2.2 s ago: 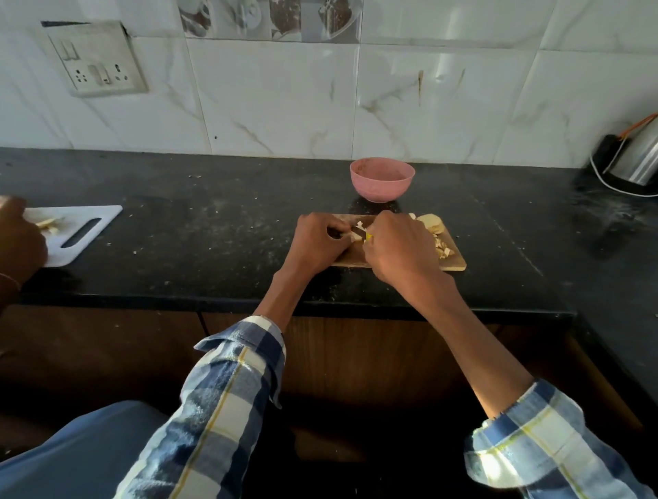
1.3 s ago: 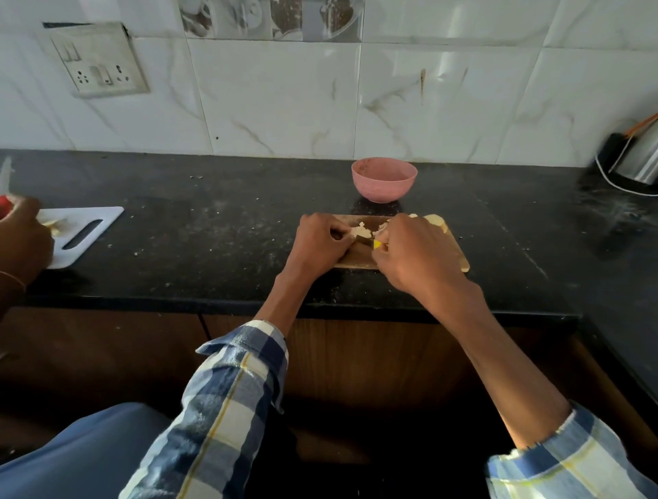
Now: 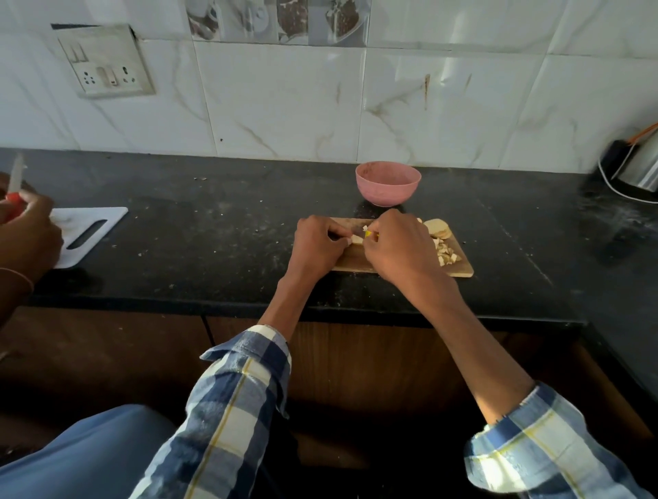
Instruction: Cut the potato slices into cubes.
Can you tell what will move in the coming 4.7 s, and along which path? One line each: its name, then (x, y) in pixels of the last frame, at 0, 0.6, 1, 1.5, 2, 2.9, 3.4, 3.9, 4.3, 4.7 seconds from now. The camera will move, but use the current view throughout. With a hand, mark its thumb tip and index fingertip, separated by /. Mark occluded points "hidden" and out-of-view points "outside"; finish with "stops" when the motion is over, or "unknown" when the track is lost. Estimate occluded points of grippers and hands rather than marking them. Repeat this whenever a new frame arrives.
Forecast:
yellow-handled knife: (368, 235) (366, 256) (402, 224) (447, 189) (438, 195) (440, 195) (447, 192) (450, 192) (453, 190) (458, 183)
round potato slice: (437, 226) (437, 226) (437, 226) (437, 226) (437, 226) (437, 226) (441, 224) (442, 220) (443, 215) (405, 206)
left hand: (345, 241)/(352, 236) (346, 238)/(353, 239) (345, 230)/(357, 227) (379, 204)/(375, 227) (410, 206)/(412, 223) (422, 205)/(425, 217) (440, 236)/(440, 221) (443, 232)/(444, 219) (439, 224)/(442, 211) (405, 214)/(404, 200)
right hand: (369, 235)/(373, 241) (366, 257)/(371, 253) (411, 230)/(407, 215) (459, 207)/(445, 210) (450, 210)/(438, 213) (453, 209)/(441, 211) (459, 209)/(445, 212) (460, 210)/(447, 211) (462, 208)/(449, 211) (469, 201)/(453, 203)

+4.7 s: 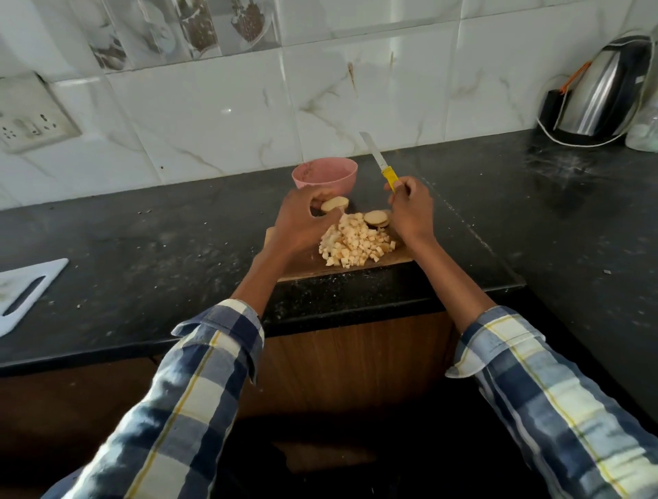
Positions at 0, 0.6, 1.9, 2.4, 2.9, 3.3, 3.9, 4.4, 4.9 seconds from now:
yellow-handled knife: (386, 169) (323, 220) (311, 253) (319, 243) (304, 243) (316, 249) (304, 251) (301, 236) (304, 254)
round potato slice: (334, 204) (295, 243) (297, 244) stops
left hand: (336, 211)/(334, 197) (311, 243)/(299, 229) (308, 247)/(302, 238) (302, 250)/(297, 237) (300, 251)/(295, 242) (299, 252)/(293, 237) (298, 252)/(292, 241) stops
right hand: (400, 185)/(386, 189) (331, 214)/(337, 228) (312, 251)/(319, 244) (318, 241)/(325, 228) (303, 246)/(313, 240) (314, 248)/(321, 237) (308, 250)/(317, 244) (302, 239)/(309, 241) (311, 255)/(316, 250)

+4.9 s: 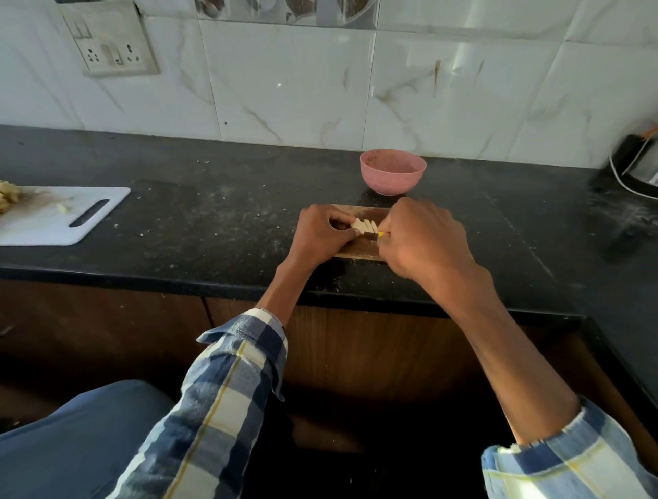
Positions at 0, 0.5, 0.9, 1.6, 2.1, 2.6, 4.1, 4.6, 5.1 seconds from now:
yellow-handled knife: (378, 235) (366, 218) (379, 239) (401, 218) (405, 223) (398, 231) (391, 229) (385, 229) (394, 237)
left hand: (353, 234)/(353, 222) (351, 231)/(354, 227) (349, 230)/(353, 226) (373, 232)/(377, 214) (373, 229)/(365, 224) (359, 227)/(356, 216) (366, 231)/(364, 214) stops
right hand: (385, 237)/(390, 234) (368, 219)/(374, 220) (384, 237)/(385, 228) (405, 218)/(404, 208) (408, 224)/(413, 211) (405, 229)/(407, 221) (397, 228)/(399, 220) (387, 226)/(395, 222) (400, 234)/(406, 231)

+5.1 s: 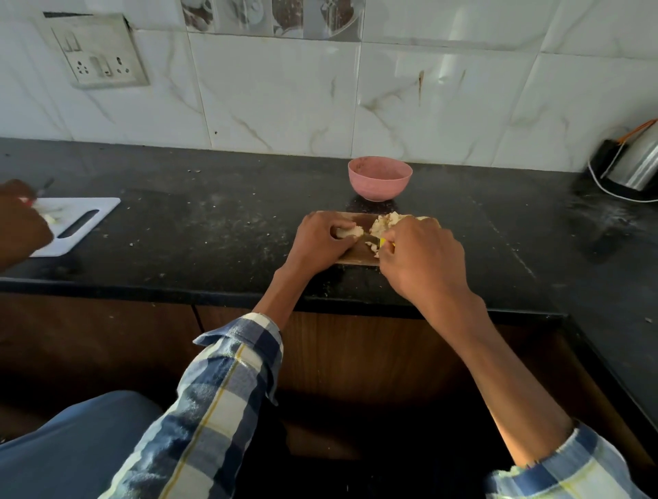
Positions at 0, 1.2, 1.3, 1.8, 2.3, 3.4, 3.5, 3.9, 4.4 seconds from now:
yellow-handled knife: (380, 242) (364, 231) (369, 235) (370, 228) (367, 240) (364, 231) (357, 228) (358, 242) (384, 235)
left hand: (355, 236)/(354, 225) (348, 237)/(347, 236) (347, 236)/(347, 235) (343, 238)/(343, 226) (345, 237)/(344, 231) (336, 236)/(340, 229) (334, 236)/(339, 230) (335, 235)/(343, 233) (339, 219)/(345, 210)
right hand: (385, 239)/(392, 236) (361, 232)/(372, 228) (369, 236)/(380, 231) (375, 227)/(376, 228) (370, 239)/(381, 229) (366, 231)/(368, 227) (361, 228)/(362, 223) (362, 241)/(369, 233) (393, 235)/(387, 222)

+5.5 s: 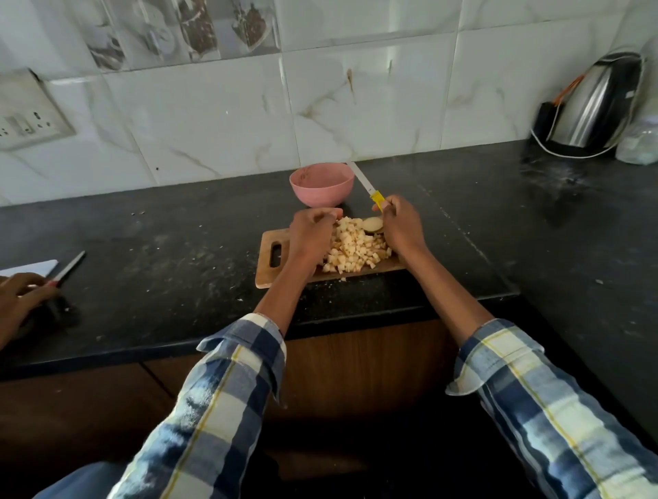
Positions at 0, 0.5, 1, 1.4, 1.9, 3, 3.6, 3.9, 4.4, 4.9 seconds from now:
yellow-handled knife: (373, 193) (383, 187) (392, 182) (390, 181) (387, 187) (312, 234) (305, 246) (310, 255) (306, 249) (307, 262)
round potato slice: (372, 223) (377, 220) (377, 212) (378, 210) (377, 203) (287, 248) stops
left hand: (329, 213)/(339, 210) (376, 226)/(371, 212) (381, 219)/(376, 211) (378, 212)/(376, 204) (379, 205)/(374, 198) (296, 248)/(295, 238) (295, 253)/(292, 242) stops
right hand: (388, 205)/(376, 208) (395, 203)/(382, 208) (401, 198)/(387, 204) (399, 197)/(386, 202) (394, 203)/(387, 206) (317, 237)/(314, 226) (307, 245)/(309, 235) (314, 254)/(316, 238) (311, 251)/(313, 236) (311, 261)/(317, 253)

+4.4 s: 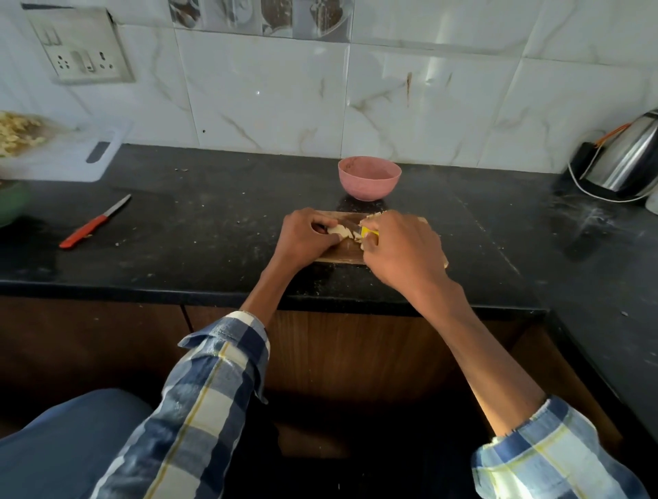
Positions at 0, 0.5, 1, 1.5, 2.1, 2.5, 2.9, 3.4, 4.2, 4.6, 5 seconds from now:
yellow-handled knife: (362, 230) (360, 243) (358, 226) (352, 218) (366, 221) (371, 223) (368, 223) (367, 233) (350, 246) (360, 247) (379, 215)
left hand: (337, 237)/(334, 225) (337, 237)/(334, 226) (331, 238)/(330, 226) (342, 239)/(335, 223) (347, 239)/(350, 218) (346, 239)/(345, 219) (348, 242)/(349, 231) (339, 241)/(335, 224) (330, 240)/(333, 234) (335, 239)/(335, 231) (348, 244)/(354, 225)
right hand: (368, 232)/(369, 220) (365, 242)/(370, 236) (361, 228)/(361, 216) (357, 220)/(357, 219) (370, 222)/(367, 215) (375, 224)/(375, 210) (370, 226)/(371, 208) (370, 230)/(372, 218) (354, 245)/(356, 232) (365, 245)/(365, 234) (382, 220)/(382, 198)

